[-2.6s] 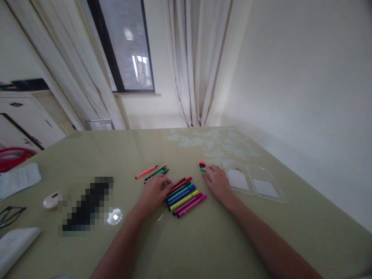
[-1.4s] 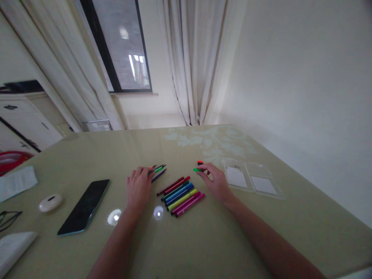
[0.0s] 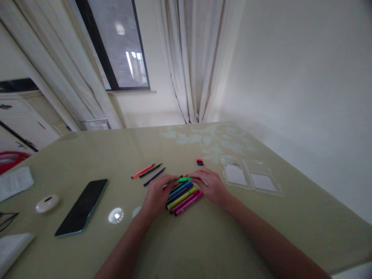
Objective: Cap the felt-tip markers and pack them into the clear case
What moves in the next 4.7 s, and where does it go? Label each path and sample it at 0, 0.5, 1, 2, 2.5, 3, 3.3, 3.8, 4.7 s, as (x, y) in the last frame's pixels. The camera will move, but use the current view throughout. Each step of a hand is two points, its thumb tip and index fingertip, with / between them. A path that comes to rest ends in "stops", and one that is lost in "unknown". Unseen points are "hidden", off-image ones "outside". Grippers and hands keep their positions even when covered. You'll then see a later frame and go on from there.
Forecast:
bright green marker: (183, 180) (173, 176) (171, 181) stops
bright green cap: (189, 178) (181, 172) (179, 175) stops
navy marker: (155, 177) (155, 177) (157, 174) (181, 178) (180, 179) (170, 183) stops
navy cap: (201, 164) (201, 166) (201, 168) (195, 175) (190, 177) hidden hidden hidden hidden
black marker: (151, 170) (151, 170) (151, 170) (151, 170) (151, 170) (156, 167) (157, 170) (177, 174) (179, 177)
black cap: (200, 162) (200, 162) (200, 162) (200, 162) (200, 162) (199, 166) (198, 170) (193, 170) (194, 174)
left hand: (177, 181)/(180, 180) (170, 178)/(171, 177) (155, 175)/(155, 175) (175, 179)/(176, 178) (178, 179)/(179, 179) (154, 172)/(156, 170) (150, 173)/(151, 173) (171, 176)/(173, 175) (174, 178)/(177, 178)
right hand: (191, 179)/(187, 177) (201, 168)/(196, 162) (202, 170)/(199, 168) (191, 176)/(189, 176) (191, 175)/(190, 176) (201, 170)/(197, 161) (200, 169)/(198, 168) (195, 171)/(192, 169) (193, 175)/(189, 175)

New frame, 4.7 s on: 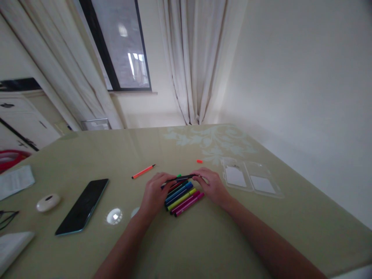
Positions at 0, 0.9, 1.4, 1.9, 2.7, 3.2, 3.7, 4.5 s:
bright green marker: (172, 181) (172, 181) (172, 181) (172, 181) (172, 181) (161, 195) (143, 190) (153, 187)
black marker: (180, 178) (163, 179) (163, 179) (163, 179) (163, 179) (163, 179) (141, 183) (149, 183)
black cap: (194, 175) (173, 172) hidden hidden hidden hidden hidden hidden
orange marker: (144, 171) (147, 169) (176, 173) (182, 177) (167, 174) (160, 178) (154, 172) (155, 172)
orange cap: (199, 161) (198, 169) (195, 170) (193, 175) (173, 170) (171, 172) (165, 166) (165, 166)
pink marker: (189, 205) (189, 205) (189, 205) (189, 205) (189, 205) (195, 200) (177, 187) (181, 187)
dark magenta marker: (185, 202) (185, 202) (185, 202) (185, 202) (185, 202) (192, 196) (174, 184) (178, 185)
yellow marker: (182, 199) (182, 199) (182, 199) (182, 199) (182, 199) (190, 192) (185, 188) (177, 182)
royal blue marker: (180, 196) (180, 196) (180, 196) (180, 196) (180, 196) (189, 188) (172, 180) (175, 178)
light blue marker: (178, 193) (178, 193) (178, 193) (178, 193) (178, 193) (187, 186) (170, 179) hidden
red marker: (176, 185) (176, 185) (176, 185) (176, 185) (176, 185) (187, 178) (171, 174) (173, 172)
clear plastic case: (249, 177) (249, 177) (249, 177) (249, 177) (249, 178) (237, 178) (217, 178) (215, 181)
left hand: (174, 179)/(177, 179) (141, 172)/(139, 172) (168, 175)/(170, 174) (173, 177)/(175, 177) (161, 174)/(162, 174) (197, 197)/(180, 173) (178, 184)/(163, 168) (180, 186)/(172, 186)
right hand: (193, 176)/(189, 176) (198, 169)/(198, 168) (195, 171)/(194, 170) (194, 173)/(192, 175) (236, 162)/(241, 162) (225, 164)/(227, 163) (208, 169)/(207, 165) (205, 172)/(204, 166)

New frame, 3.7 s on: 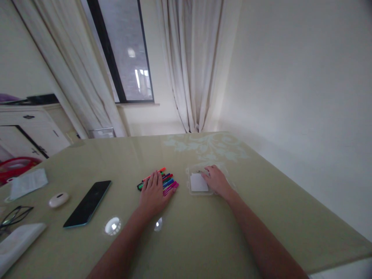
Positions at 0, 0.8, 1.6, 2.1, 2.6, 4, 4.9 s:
bright green marker: (141, 187) (149, 179) stops
black marker: (140, 184) (147, 179) stops
pink marker: (173, 188) (176, 188) (180, 180) (183, 175) (181, 177) (187, 183) (185, 184)
dark magenta marker: (170, 186) (174, 187) hidden hidden hidden (164, 195) (175, 186)
yellow marker: (180, 190) (173, 184) (167, 189) (162, 192) stops
royal blue marker: (169, 183) (172, 181) (161, 189) stops
light blue marker: (167, 181) hidden (160, 187) stops
red marker: (169, 177) (171, 176) (160, 182) stops
clear plastic case: (210, 181) (207, 183) (202, 183) stops
left hand: (175, 187)/(162, 173) (176, 189)/(169, 190) (182, 185)/(178, 185) (181, 183)/(180, 182) (181, 185)/(182, 183) (192, 203)/(194, 187) (173, 185)/(171, 187)
right hand: (204, 174)/(204, 170) (201, 176)/(201, 171) (189, 173)/(188, 179) (196, 166)/(194, 168) (193, 169)/(193, 166) (192, 173)/(191, 170) (192, 175)/(190, 176)

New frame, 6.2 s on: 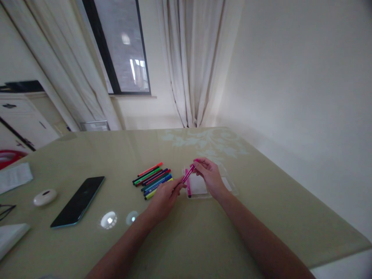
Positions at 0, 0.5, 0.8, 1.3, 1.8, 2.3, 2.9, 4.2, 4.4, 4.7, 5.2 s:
dark magenta marker: (187, 176) (198, 176) (193, 183) (189, 183) stops
yellow marker: (152, 195) (152, 195) (152, 195) (152, 195) (152, 195) (172, 182) (184, 176) (199, 178) (196, 183) stops
left hand: (183, 185)/(187, 179) (190, 200)/(192, 185) (190, 201)/(192, 192) (190, 203)/(197, 192) (190, 198)/(195, 189) (170, 183)/(168, 186) (177, 178)/(182, 180) (192, 205)/(195, 190) (192, 203)/(195, 192) (191, 203)/(199, 190) (190, 203)/(199, 189)
right hand: (194, 162)/(194, 162) (200, 158)/(198, 159) (193, 166)/(191, 167) (191, 174)/(190, 174) (192, 175)/(191, 178) (196, 167)/(194, 169) (192, 164)/(191, 165) (198, 163)/(197, 161) (194, 169)/(193, 167) (195, 171)/(192, 169) (194, 175)/(191, 171)

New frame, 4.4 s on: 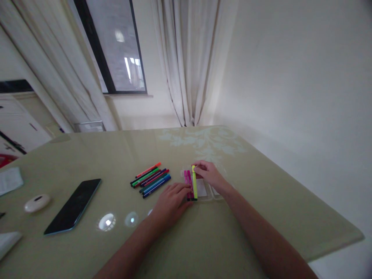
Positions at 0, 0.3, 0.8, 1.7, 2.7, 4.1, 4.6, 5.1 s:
yellow marker: (195, 182) (194, 183) (193, 182) (193, 185) (186, 184) stops
royal blue marker: (157, 187) (157, 187) (157, 187) (157, 187) (178, 178) (191, 186) stops
light blue marker: (156, 184) (156, 184) (156, 184) (156, 184) (156, 184) (156, 184) (156, 184) (168, 180)
left hand: (191, 203)/(194, 191) (191, 202)/(198, 189) (190, 202)/(198, 188) (183, 191)/(186, 184) (182, 183)/(181, 179) (193, 205)/(197, 194) (193, 201)/(196, 193) (164, 182)/(162, 183)
right hand: (192, 168)/(192, 167) (193, 170)/(191, 168) (192, 174)/(190, 170) (192, 175)/(191, 173) (186, 171)/(186, 172) (193, 172)/(191, 171) (192, 174)/(191, 175) (194, 170)/(192, 171)

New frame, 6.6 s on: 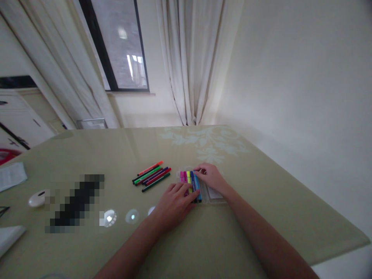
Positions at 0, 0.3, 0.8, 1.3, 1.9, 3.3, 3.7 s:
dark green marker: (156, 183) (156, 183) (169, 175) (185, 175) (188, 175) (198, 188) (198, 188)
left hand: (193, 204)/(200, 191) (194, 204)/(200, 192) (164, 178)/(163, 179) (180, 177)/(185, 176) (187, 185)/(186, 180) (194, 205)/(200, 192) (171, 179)/(174, 175)
right hand: (195, 172)/(193, 172) (194, 173)/(193, 173) (195, 168)/(193, 169) (192, 164)/(190, 163) (195, 163)/(192, 160) (195, 175)/(194, 173) (195, 173)/(194, 172)

